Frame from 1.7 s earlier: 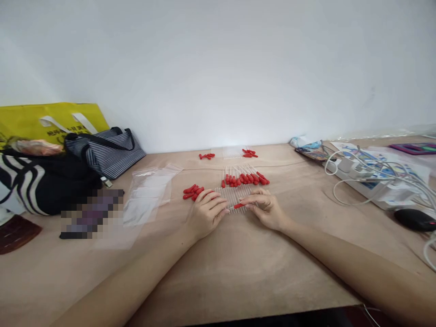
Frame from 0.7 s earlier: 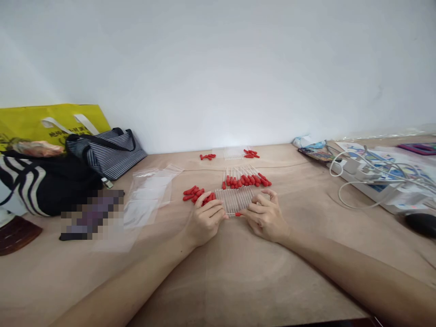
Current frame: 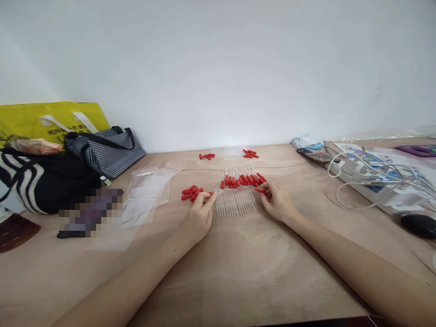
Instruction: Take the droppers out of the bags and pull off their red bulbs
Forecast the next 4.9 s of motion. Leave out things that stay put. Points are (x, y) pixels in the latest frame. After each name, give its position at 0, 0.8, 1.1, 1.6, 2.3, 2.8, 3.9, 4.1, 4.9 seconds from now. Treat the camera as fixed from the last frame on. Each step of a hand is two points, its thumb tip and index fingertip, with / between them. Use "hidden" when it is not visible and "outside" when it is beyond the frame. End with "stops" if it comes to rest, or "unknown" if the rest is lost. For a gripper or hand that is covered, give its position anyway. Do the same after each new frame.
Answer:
red dropper bulb: hidden hidden (251, 179) (246, 174) (237, 215) (236, 216) (263, 192) (261, 190) hidden
clear glass dropper tube: hidden hidden hidden hidden (226, 216) (228, 217) (221, 191) (222, 190) hidden
left hand: (209, 205)/(219, 193) (225, 208)/(226, 204) (227, 211)/(226, 201) (219, 212)/(222, 203) (226, 217)/(229, 214) (227, 217)/(230, 216) (211, 200)/(221, 191) (215, 199)/(223, 195) (226, 217)/(227, 201)
right hand: (264, 194)/(259, 191) (256, 192)/(252, 192) (248, 182)/(249, 181) (248, 175)/(248, 177) (244, 218)/(241, 215) (242, 215)/(240, 217) (260, 194)/(261, 194) (259, 191)/(262, 195) (240, 188)/(240, 183)

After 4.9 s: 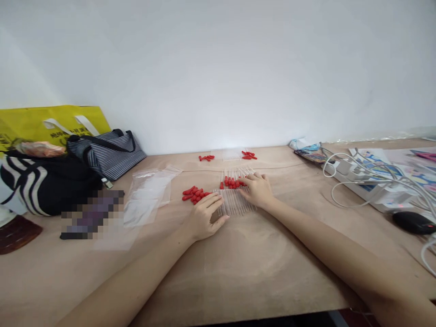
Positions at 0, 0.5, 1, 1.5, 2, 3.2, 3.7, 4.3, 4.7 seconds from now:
red dropper bulb: hidden (243, 177) (242, 205) (239, 210) (238, 213) (265, 189) hidden hidden hidden
clear glass dropper tube: hidden hidden (231, 205) (231, 210) (231, 214) (219, 193) hidden hidden hidden
left hand: (226, 217)/(227, 201) (225, 216)/(226, 196) (229, 213)/(232, 199) (229, 210)/(231, 207) (230, 213)/(232, 213) (217, 200)/(220, 198) (224, 210)/(224, 202) (221, 208)/(224, 202) (222, 210)/(226, 205)
right hand: (239, 189)/(240, 183) (243, 180)/(241, 180) (248, 208)/(242, 205) (236, 218)/(234, 207) (240, 212)/(238, 213) (265, 190)/(261, 190) (266, 189)/(264, 189) (263, 182)/(266, 187) (258, 181)/(265, 181)

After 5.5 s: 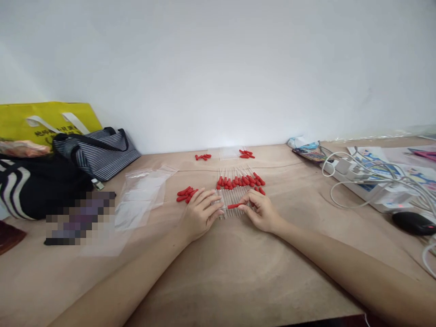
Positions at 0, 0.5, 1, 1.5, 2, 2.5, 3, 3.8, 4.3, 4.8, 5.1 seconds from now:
red dropper bulb: (234, 206) (232, 211) (232, 214) (254, 189) (261, 190) hidden hidden hidden hidden hidden hidden
clear glass dropper tube: (223, 208) (224, 212) (226, 215) (211, 196) (221, 192) hidden hidden hidden hidden hidden hidden
red dropper bulb: hidden hidden hidden hidden hidden (259, 178) (259, 178) (257, 175) (236, 207) (236, 209) (237, 211)
clear glass dropper tube: hidden hidden hidden hidden hidden hidden hidden (249, 169) (226, 209) (228, 210) (229, 211)
left hand: (221, 210)/(224, 206) (221, 211)/(225, 210) (223, 214)/(227, 213) (208, 203)/(214, 195) (218, 201)/(226, 197) (234, 207)/(235, 204) (232, 226)/(233, 202) (220, 213)/(224, 196) (223, 210)/(227, 206) (226, 209)/(228, 208) (226, 210)/(227, 211)
right hand: (241, 206)/(242, 208) (236, 211)/(234, 212) (239, 216)/(236, 217) (257, 193)/(250, 187) (257, 190)/(259, 191) (257, 187)/(256, 191) (264, 180)/(264, 183) (261, 177)/(262, 180) (244, 206)/(246, 208) (241, 208)/(237, 208) (243, 212)/(240, 212)

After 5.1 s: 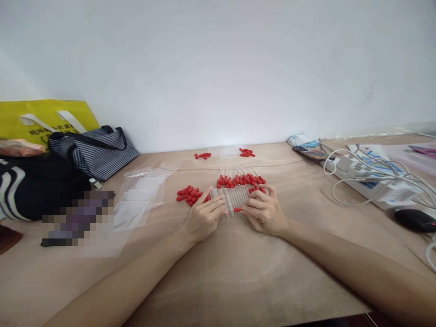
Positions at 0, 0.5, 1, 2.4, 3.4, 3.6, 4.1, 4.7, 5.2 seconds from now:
red dropper bulb: (238, 210) (249, 194) (264, 187) hidden hidden hidden hidden hidden hidden
clear glass dropper tube: (230, 211) (215, 201) (220, 188) hidden hidden hidden hidden hidden hidden
red dropper bulb: hidden hidden hidden (261, 180) (240, 205) (237, 210) (235, 212) (240, 215) (266, 181)
clear glass dropper tube: hidden hidden hidden hidden (228, 205) (229, 211) (228, 213) (228, 215) (209, 188)
left hand: (227, 210)/(228, 210) (209, 203)/(212, 200) (211, 198)/(221, 189) (223, 216)/(224, 192) (222, 213)/(226, 199) (227, 214)/(230, 207) (225, 212)/(228, 210) (219, 214)/(223, 214) (201, 198)/(209, 187)
right hand: (244, 211)/(241, 211) (255, 198)/(249, 193) (263, 188)/(263, 185) (259, 177)/(263, 183) (241, 207)/(238, 204) (239, 212)/(234, 208) (236, 212)/(235, 210) (244, 214)/(242, 214) (266, 183)/(265, 180)

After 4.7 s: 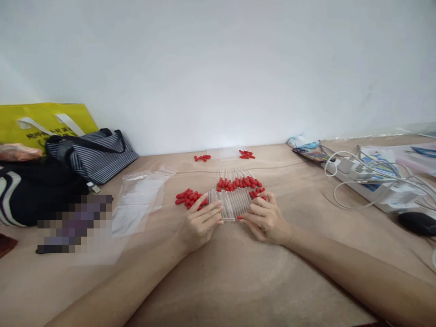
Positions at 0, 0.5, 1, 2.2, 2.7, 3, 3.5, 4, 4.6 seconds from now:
red dropper bulb: (240, 219) (267, 183) (261, 189) hidden hidden hidden hidden hidden hidden
clear glass dropper tube: (228, 220) (209, 191) (213, 196) hidden hidden hidden hidden hidden hidden
red dropper bulb: hidden hidden hidden (259, 181) (261, 178) (256, 184) (234, 210) (234, 217) (248, 200)
clear glass dropper tube: hidden hidden hidden hidden hidden (244, 180) (227, 210) (226, 218) (216, 211)
left hand: (219, 218)/(223, 218) (201, 202)/(209, 190) (213, 207)/(217, 200) (209, 211)/(207, 217) (209, 211)/(210, 208) (212, 211)/(212, 197) (225, 213)/(229, 208) (223, 217)/(227, 219) (207, 212)/(212, 209)
right hand: (245, 218)/(243, 218) (267, 186)/(266, 182) (256, 188)/(261, 189) (258, 182)/(262, 186) (263, 181)/(263, 183) (261, 187)/(259, 186) (243, 210)/(238, 211) (243, 216)/(239, 219) (254, 203)/(248, 199)

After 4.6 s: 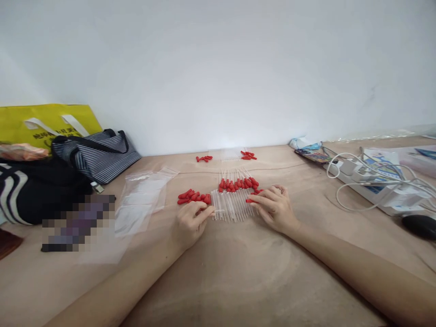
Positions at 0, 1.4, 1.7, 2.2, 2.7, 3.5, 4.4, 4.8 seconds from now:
red dropper bulb: (250, 201) (263, 177) (266, 177) (271, 176) stops
red dropper bulb: hidden (254, 183) (250, 182) (242, 205) (238, 207) (238, 215) (241, 215) (257, 189)
clear glass dropper tube: hidden hidden hidden (229, 206) (229, 208) (231, 215) (231, 214) (224, 206)
left hand: (209, 213)/(214, 209) (221, 217)/(223, 212) (215, 215)/(218, 214) (220, 209)/(224, 196) (227, 209)/(229, 207) (225, 213)/(229, 214) (225, 213)/(230, 215) (217, 207)/(221, 204)
right hand: (256, 203)/(250, 199) (257, 178)/(259, 181) (253, 180)/(255, 184) (247, 206)/(247, 205) (236, 212)/(235, 205) (242, 215)/(241, 216) (245, 217)/(247, 220) (260, 194)/(255, 193)

